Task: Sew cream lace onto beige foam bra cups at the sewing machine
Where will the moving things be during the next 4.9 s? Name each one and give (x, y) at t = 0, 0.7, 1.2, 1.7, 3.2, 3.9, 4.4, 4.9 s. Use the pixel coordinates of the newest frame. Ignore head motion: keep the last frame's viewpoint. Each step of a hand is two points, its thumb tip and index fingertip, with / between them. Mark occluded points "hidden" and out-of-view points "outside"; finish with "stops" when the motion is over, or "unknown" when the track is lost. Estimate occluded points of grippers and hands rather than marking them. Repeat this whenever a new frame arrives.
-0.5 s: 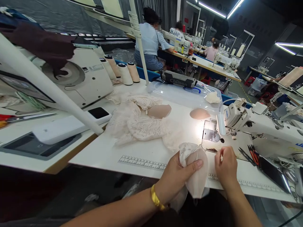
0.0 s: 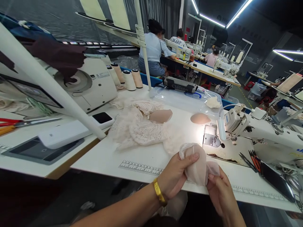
beige foam bra cup with cream lace: (197, 164) (197, 171) (199, 170) (199, 170) (195, 165) (200, 169) (196, 171) (196, 171)
left hand: (201, 154)/(199, 151) (206, 160)/(202, 157) (208, 161)/(203, 156) (206, 158)/(204, 155) (205, 157)/(203, 153) (200, 152)/(203, 155) (208, 173)/(209, 171) (206, 177)/(206, 172)
right hand: (208, 176)/(204, 166) (206, 175)/(207, 177) (209, 168)/(203, 163) (212, 162)/(204, 157) (230, 168)/(231, 166) (217, 172)/(215, 174) (214, 174)/(212, 177) (208, 178)/(207, 185)

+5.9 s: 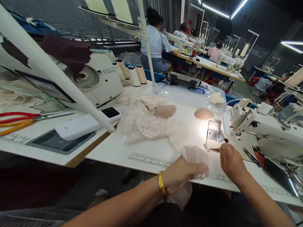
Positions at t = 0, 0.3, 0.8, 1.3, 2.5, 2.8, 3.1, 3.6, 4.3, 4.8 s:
beige foam bra cup with cream lace: (196, 160) (195, 151) (197, 154) (200, 155) (202, 157) (198, 151) (193, 144) (196, 151) stops
left hand: (211, 170)/(209, 166) (207, 153)/(204, 153) (204, 146)/(201, 148) (210, 152)/(209, 154) (207, 151)/(208, 149) (202, 141)/(202, 142) (200, 139)/(199, 138) (208, 151)/(205, 150) (210, 156)/(209, 155) (208, 152)/(207, 151)
right hand: (222, 150)/(217, 152) (207, 168)/(207, 175) (205, 165)/(205, 170) (211, 160)/(207, 159) (212, 158)/(209, 150) (208, 171)/(208, 176) (205, 170)/(207, 166) (212, 163)/(214, 162) (213, 162)/(212, 166) (215, 164)/(215, 162)

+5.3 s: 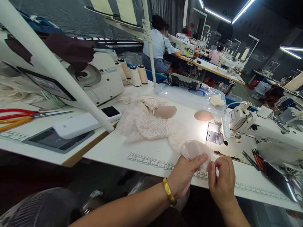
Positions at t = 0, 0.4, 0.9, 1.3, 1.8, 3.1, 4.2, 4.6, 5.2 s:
beige foam bra cup with cream lace: (196, 154) (193, 152) (195, 153) (197, 154) (196, 152) (205, 160) (206, 158) (215, 170) (212, 155)
left hand: (209, 154)/(207, 155) (206, 152)/(202, 155) (206, 150)/(203, 151) (208, 153)/(207, 152) (207, 151)/(205, 148) (205, 145)/(207, 150) (213, 150)/(214, 152) (206, 172)/(206, 173) (206, 155)/(205, 157)
right hand: (213, 165)/(211, 171) (227, 153)/(226, 158) (206, 167)/(205, 170) (209, 163)/(208, 164) (212, 161)/(208, 159) (212, 164)/(220, 150) (212, 165)/(220, 150) (219, 157)/(215, 154) (223, 149)/(216, 147)

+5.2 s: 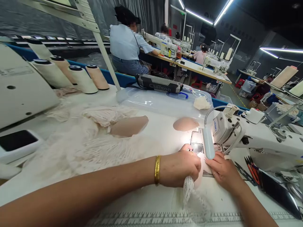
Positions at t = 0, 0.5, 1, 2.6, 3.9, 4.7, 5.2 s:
beige foam bra cup with cream lace: (198, 178) (198, 176) (198, 174) (195, 166) (203, 160) (201, 159) (201, 158)
left hand: (190, 181)/(188, 186) (191, 179)/(190, 184) (191, 177)/(190, 181) (188, 160)/(186, 168) (199, 154)/(202, 157) (190, 170)/(188, 168) (191, 158)/(194, 162)
right hand: (212, 165)/(204, 164) (219, 160)/(213, 158) (216, 165)/(204, 159) (210, 176)/(199, 176) (217, 158)/(212, 152) (215, 164)/(208, 160) (215, 164)/(204, 156)

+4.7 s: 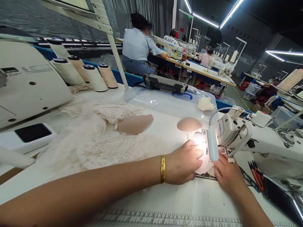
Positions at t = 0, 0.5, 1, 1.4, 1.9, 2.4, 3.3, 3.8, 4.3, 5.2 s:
beige foam bra cup with cream lace: (205, 160) (204, 159) (205, 157) (205, 157) (205, 157) (202, 149) (200, 137) (201, 141) stops
sheer cream mesh piece: (159, 148) (159, 148) (159, 148) (159, 148) (159, 148) (159, 148) hidden hidden (136, 199) outside
cream lace piece: (116, 149) (116, 149) (116, 149) (116, 149) (116, 149) (116, 149) (116, 149) (116, 149) (116, 149) (119, 165)
left hand: (193, 171)/(191, 169) (194, 158)/(197, 163) (196, 158)/(198, 162) (194, 158)/(197, 164) (196, 159)/(198, 164) (195, 165)/(195, 170) (199, 152)/(199, 158) (170, 170)/(168, 168) (160, 204)/(158, 214) (135, 153)/(141, 146)
right hand: (218, 166)/(210, 162) (218, 167)/(206, 158) (218, 166)/(208, 156) (219, 162)/(215, 155) (220, 161)/(216, 154) (217, 170)/(210, 171) (214, 163)/(207, 160) unknown

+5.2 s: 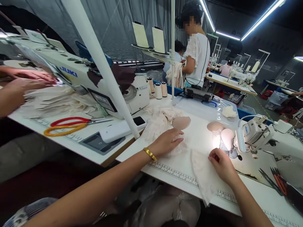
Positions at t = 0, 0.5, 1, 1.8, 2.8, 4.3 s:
beige foam bra cup: (215, 127) (215, 127) (215, 127) (215, 127) (210, 127) (204, 127)
sheer cream mesh piece: (204, 173) (205, 175) (205, 175) (205, 175) (209, 164) (226, 150)
cream lace piece: (174, 145) (181, 151) (163, 124) (205, 158) (207, 154) (222, 144)
left hand: (184, 138)/(185, 135) (176, 154)/(177, 151) (155, 115)/(161, 121) (208, 150)/(199, 152) (209, 128)/(210, 125) (217, 152)/(214, 156)
right hand: (210, 156)/(209, 158) (213, 159)/(209, 154) (194, 137)/(194, 127) (215, 160)/(215, 163) (219, 154)/(218, 162) (228, 159)/(220, 157)

